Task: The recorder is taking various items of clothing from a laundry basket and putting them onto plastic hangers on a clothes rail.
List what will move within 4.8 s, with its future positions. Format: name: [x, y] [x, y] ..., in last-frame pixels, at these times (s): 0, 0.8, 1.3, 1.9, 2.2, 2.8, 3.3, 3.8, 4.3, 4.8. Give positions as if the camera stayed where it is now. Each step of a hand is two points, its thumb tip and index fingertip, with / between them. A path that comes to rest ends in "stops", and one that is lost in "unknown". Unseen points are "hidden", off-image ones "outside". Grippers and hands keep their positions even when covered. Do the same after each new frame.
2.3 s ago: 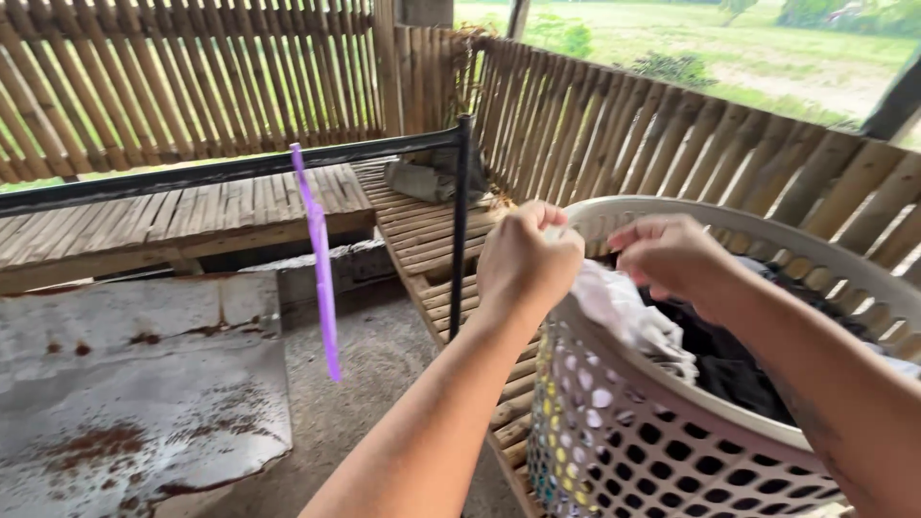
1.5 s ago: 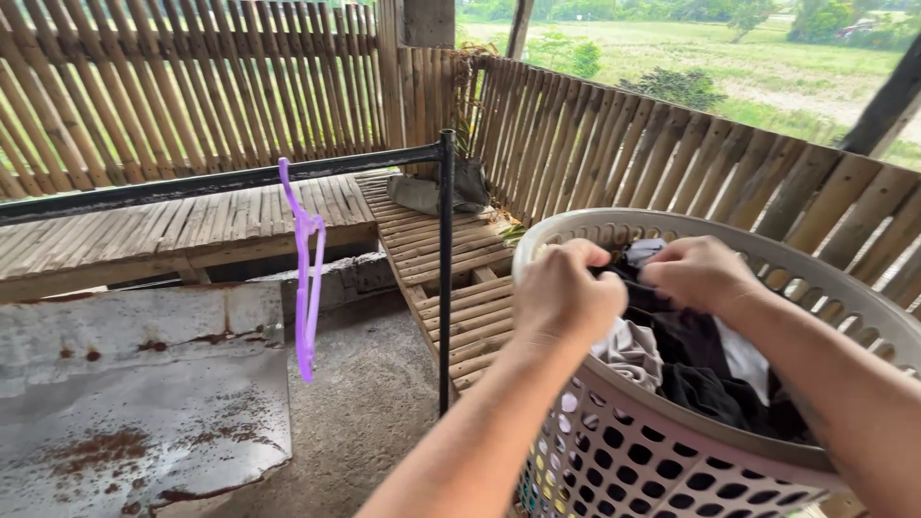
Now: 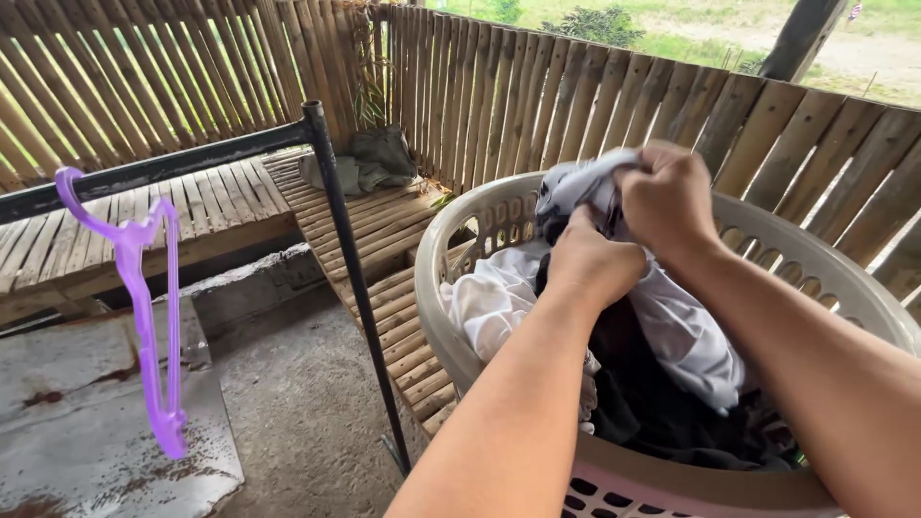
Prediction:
white shorts with black and red print: [640, 259] [603, 161] [235, 211] outside hidden outside outside outside outside outside
left hand: [631, 250]/[582, 205] [555, 62]/[567, 104] outside outside outside outside outside/[12, 476] outside/[70, 419] outside outside
right hand: [621, 170]/[616, 177] outside [341, 32]/[334, 63] outside outside outside [40, 451]/[74, 426] [59, 510]/[23, 498] [111, 433]/[70, 475] outside

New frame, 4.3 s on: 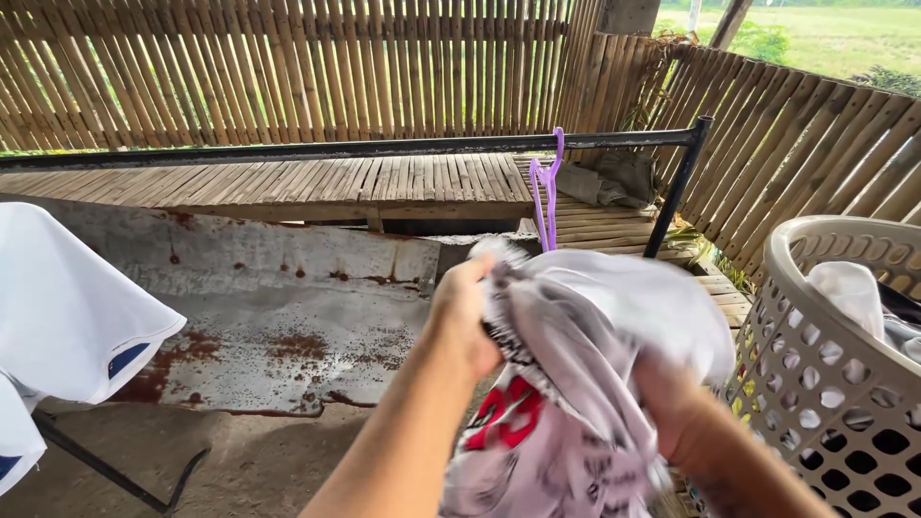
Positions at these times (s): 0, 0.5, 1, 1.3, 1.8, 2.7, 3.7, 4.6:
white shorts with black and red print: [583, 374] [589, 300] [602, 307] [505, 355] [572, 366] [556, 352] [579, 365] [570, 391]
left hand: [497, 249]/[529, 263] [594, 385]/[507, 355] [428, 322]/[458, 339] [352, 308]/[377, 312] [619, 273]/[629, 288] [467, 285]/[474, 281] [493, 383]/[446, 346] [646, 337]/[605, 320]
right hand: [621, 284]/[579, 300] [673, 183]/[581, 201] [709, 161]/[673, 179] [726, 272]/[708, 275] [587, 337]/[568, 342] [735, 267]/[721, 262] [712, 201]/[703, 189] [557, 218]/[549, 208]

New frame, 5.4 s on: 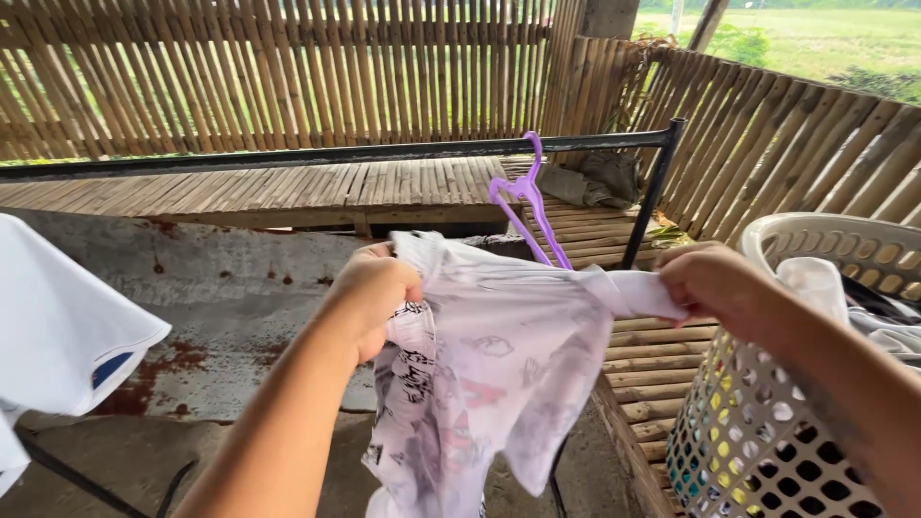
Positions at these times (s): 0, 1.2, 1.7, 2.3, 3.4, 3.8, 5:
white shorts with black and red print: [482, 367] [524, 347] [462, 332] [438, 334] [452, 324] [447, 341] [464, 343]
purple plastic hanger: [525, 204] [525, 204] [525, 204] [525, 204] [554, 201] [565, 237] [494, 216]
left hand: [426, 289]/[429, 278] [439, 381]/[438, 387] [331, 269]/[340, 254] [397, 221]/[398, 179] [460, 216]/[476, 195] [467, 223]/[488, 208] [340, 185]/[364, 176]
right hand: [652, 287]/[646, 290] [602, 144]/[592, 151] [557, 213]/[552, 219] [539, 221]/[552, 228] [556, 190]/[553, 192] [593, 259]/[577, 256] [561, 248]/[540, 244]

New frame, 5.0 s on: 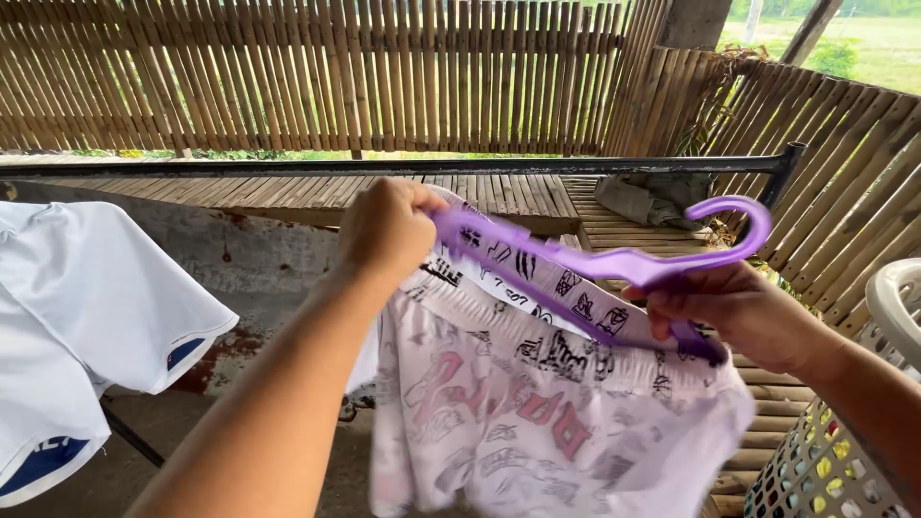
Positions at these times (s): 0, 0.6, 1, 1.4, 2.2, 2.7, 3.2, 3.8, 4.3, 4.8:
white shorts with black and red print: [540, 396] [634, 382] [599, 378] [580, 399] [575, 363] [585, 366] [494, 356] outside outside outside
purple plastic hanger: [604, 273] [642, 261] [632, 237] [625, 257] [623, 233] [564, 218] [435, 196] outside outside outside
white shorts with blue lining: [79, 324] [79, 324] [79, 324] [79, 324] [79, 324] [79, 324] [79, 324] [79, 324] [79, 324] outside
left hand: [420, 214]/[445, 205] [560, 291]/[526, 236] [562, 255]/[544, 228] [562, 262]/[541, 226] [552, 235]/[522, 211] [537, 222]/[513, 228] [466, 206]/[464, 216] [202, 183]/[210, 204] [14, 192]/[24, 199] outside
right hand: [660, 301]/[633, 293] [655, 277]/[636, 271] [707, 278]/[684, 253] [719, 279]/[693, 275] [680, 266]/[676, 225] [580, 245]/[571, 252] [475, 237]/[459, 251] [200, 237]/[186, 239] [9, 234]/[5, 238] [11, 238]/[9, 239]

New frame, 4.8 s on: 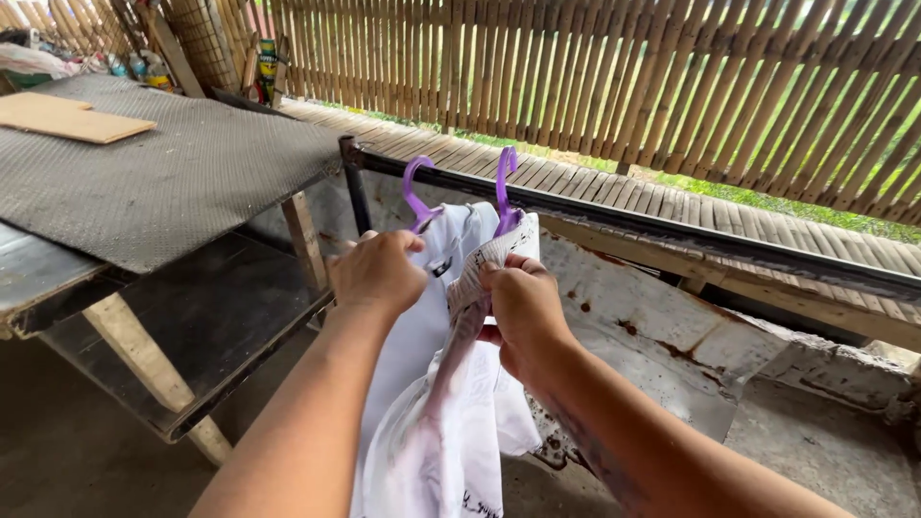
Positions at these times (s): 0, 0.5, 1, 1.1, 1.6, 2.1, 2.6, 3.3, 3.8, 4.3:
white shorts with black and red print: [460, 388] [451, 390] [475, 407] [475, 407] [475, 407] hidden hidden hidden hidden hidden
purple plastic hanger: [507, 213] [459, 226] [469, 225] [469, 225] [469, 225] hidden hidden hidden hidden hidden
white shorts with blue lining: [410, 317] [396, 341] [397, 341] [397, 341] [397, 341] hidden hidden hidden hidden hidden
left hand: [403, 266]/[418, 250] [392, 263]/[403, 230] [471, 242]/[467, 230] [531, 251]/[522, 254] [725, 291]/[694, 321] outside unknown
right hand: [484, 267]/[479, 266] [458, 267]/[452, 269] [491, 248]/[477, 260] [536, 247]/[520, 258] [904, 363]/[878, 369] outside unknown

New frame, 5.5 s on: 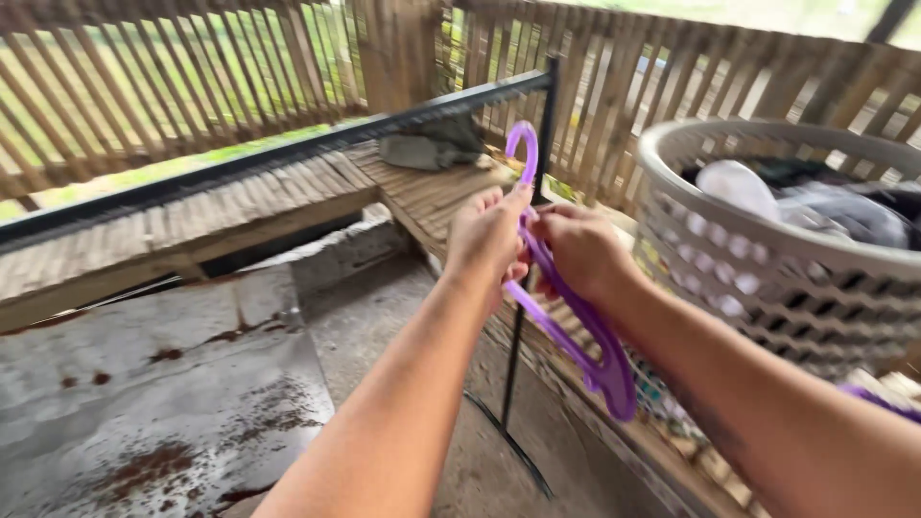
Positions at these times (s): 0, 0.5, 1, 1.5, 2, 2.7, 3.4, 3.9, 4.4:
purple plastic hanger: [564, 288] [510, 204] [492, 193] [483, 184] stops
dark pink and blue patterned garment: hidden hidden hidden hidden [891, 204] [891, 204] [855, 217] [891, 146] [792, 168]
left hand: [525, 187]/[525, 211] [479, 121]/[451, 131] [503, 137]/[493, 154] [649, 158]/[618, 147] [745, 211]/[649, 207] [634, 154]/[609, 150] [818, 127]/[773, 125] [840, 138]/[782, 164] [775, 72]/[773, 107]
right hand: [540, 219]/[527, 229] [476, 154]/[470, 164] [513, 167]/[505, 172] [737, 164]/[727, 163] [797, 213]/[798, 255] [665, 178]/[675, 212] [823, 200]/[825, 192] [892, 72]/[893, 86] [856, 50]/[817, 51]

